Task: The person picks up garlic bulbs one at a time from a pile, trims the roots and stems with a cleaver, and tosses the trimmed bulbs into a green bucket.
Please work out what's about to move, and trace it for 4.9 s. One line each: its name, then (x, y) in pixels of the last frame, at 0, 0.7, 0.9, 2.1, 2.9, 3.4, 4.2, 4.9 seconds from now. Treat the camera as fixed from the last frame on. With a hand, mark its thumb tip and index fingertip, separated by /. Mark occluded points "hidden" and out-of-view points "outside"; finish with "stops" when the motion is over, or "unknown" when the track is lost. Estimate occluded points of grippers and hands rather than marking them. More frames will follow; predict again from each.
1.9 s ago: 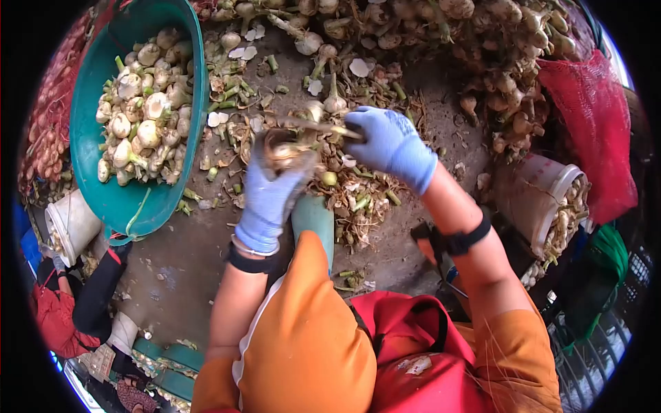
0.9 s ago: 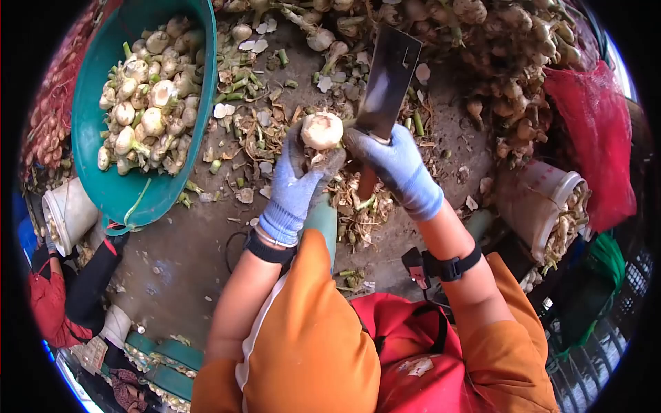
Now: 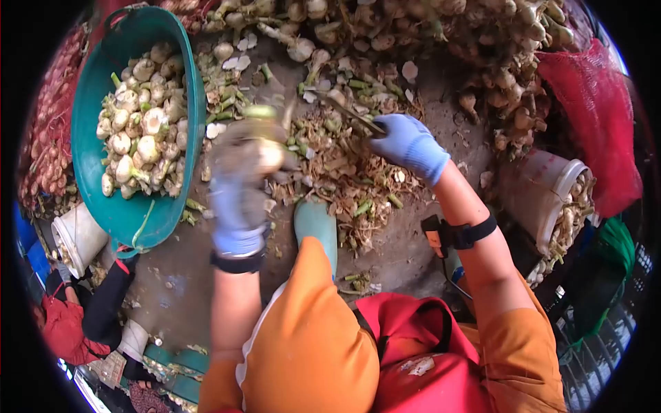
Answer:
metal cleaver: (346, 112) (453, 88) (620, 181) (337, 160) (326, 64) (332, 136) (380, 71) (301, 66)
garlic bulb: (320, 58) (405, 115) (571, 187) hidden hidden hidden hidden hidden
garlic bulb: hidden hidden hidden hidden hidden (333, 120) (329, 139) (112, 91)
left hand: (248, 150)/(255, 125) (397, 138)/(399, 97) (327, 78)/(327, 43) (366, 173)/(366, 139) (214, 77)/(255, 58) (349, 154)/(333, 108) (337, 145)/(328, 106) (178, 86)/(225, 58)
right hand: (369, 141)/(369, 129) (408, 125)/(413, 115) (577, 170)/(576, 161) (387, 155)/(390, 135) (373, 71)/(374, 62) (379, 135)/(383, 120) (369, 108)/(368, 110) (339, 81)/(343, 71)

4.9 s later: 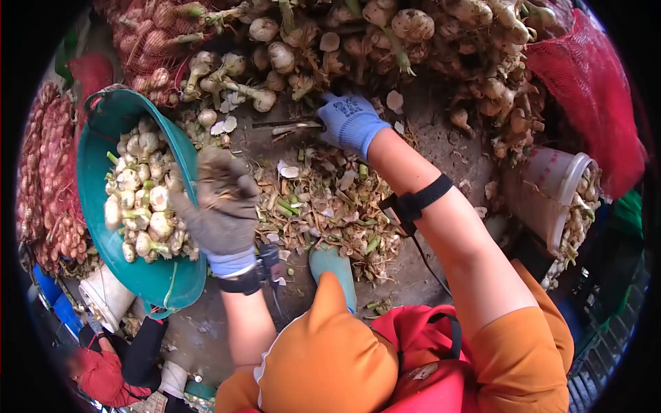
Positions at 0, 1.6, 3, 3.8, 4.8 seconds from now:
metal cleaver: (284, 125) (299, 128) (347, 107) (330, 213) (280, 177)
garlic bulb: hidden hidden (321, 183) (165, 173) hidden
garlic bulb: hidden hidden hidden (290, 168) (305, 207)
left hand: (171, 191)/(205, 153) (153, 204)/(175, 178) (343, 214)/(306, 162) (307, 186)/(305, 167) (306, 196)/(289, 162)
right hand: (324, 133)/(326, 119) (344, 137)/(342, 124) (342, 161)/(339, 159) (330, 217)/(331, 203) (327, 177)/(323, 162)

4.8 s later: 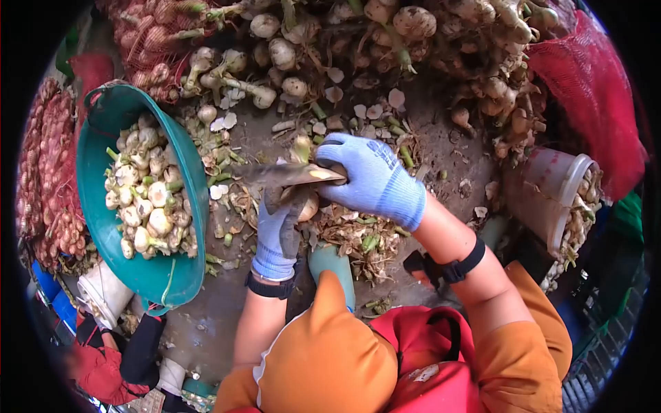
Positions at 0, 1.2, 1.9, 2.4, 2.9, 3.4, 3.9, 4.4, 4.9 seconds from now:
metal cleaver: (279, 173) (305, 209) (295, 128) (313, 126) (332, 193) (320, 212) (367, 145) (432, 193) (433, 193)
garlic bulb: (294, 88) (314, 190) (174, 201) (124, 232) hidden hidden hidden hidden hidden
garlic bulb: hidden hidden hidden hidden (329, 170) (318, 192) (338, 206) (327, 204) (400, 191)
left hand: (305, 193)/(288, 159) (345, 224)/(315, 188) (173, 216)/(159, 190) (148, 206)/(164, 173) (341, 203)/(315, 161) (329, 217)/(319, 185) (349, 217)/(329, 171) (335, 200)/(327, 179) (415, 217)/(398, 161)
right hand: (326, 174)/(323, 159) (357, 185)/(355, 170) (354, 137)/(353, 124) (367, 126)/(366, 112) (368, 188)/(368, 172) (363, 200)/(359, 179) (367, 197)/(366, 186) (426, 201)/(429, 192) (431, 202)/(429, 193)

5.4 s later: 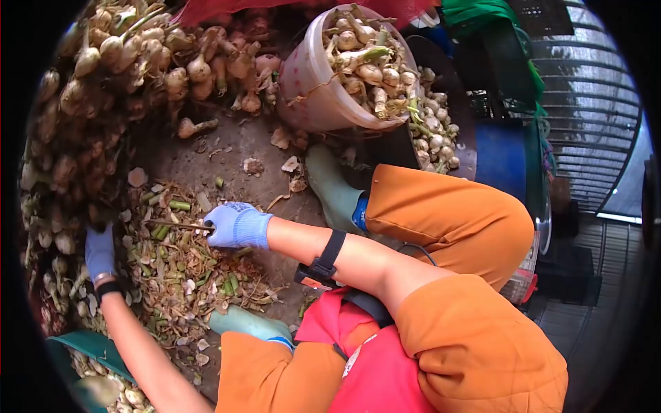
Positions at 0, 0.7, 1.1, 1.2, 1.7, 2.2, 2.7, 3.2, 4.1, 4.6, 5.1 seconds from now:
metal cleaver: (176, 225) (165, 316) (141, 204) (125, 223) (122, 257) (128, 277) outside (394, 24) (151, 198) (167, 169) (110, 225)
garlic bulb: hidden (152, 284) (157, 307) (145, 288) (98, 402) hidden hidden hidden hidden hidden hidden
small garlic bulb with dry stalk: hidden hidden (84, 241) (84, 241) (84, 241) (103, 306) (168, 55) hidden hidden hidden hidden
long-stemmed garlic bulb: (86, 274) (86, 274) (86, 274) (86, 274) (86, 274) (86, 274) (107, 268) (130, 261) (164, 300) (105, 345) hidden
left hand: (107, 221)/(87, 215) (174, 292)/(144, 281) (176, 306)/(133, 288) (166, 293)/(123, 280) (94, 375)/(85, 350) (137, 307)/(124, 290) (101, 281)/(80, 270) (141, 272)/(125, 257) (178, 296)/(145, 272) (95, 349)/(92, 328) (151, 278)/(127, 263)
right hand: (212, 239)/(216, 233) (179, 276)/(166, 265) (160, 230)/(164, 228) (149, 257)/(156, 254) (132, 255)/(130, 243) (153, 296)/(154, 284) (265, 53)/(263, 45) (370, 84)/(382, 76) (174, 227)/(177, 222) (176, 178)/(175, 167) (134, 277)/(132, 265)

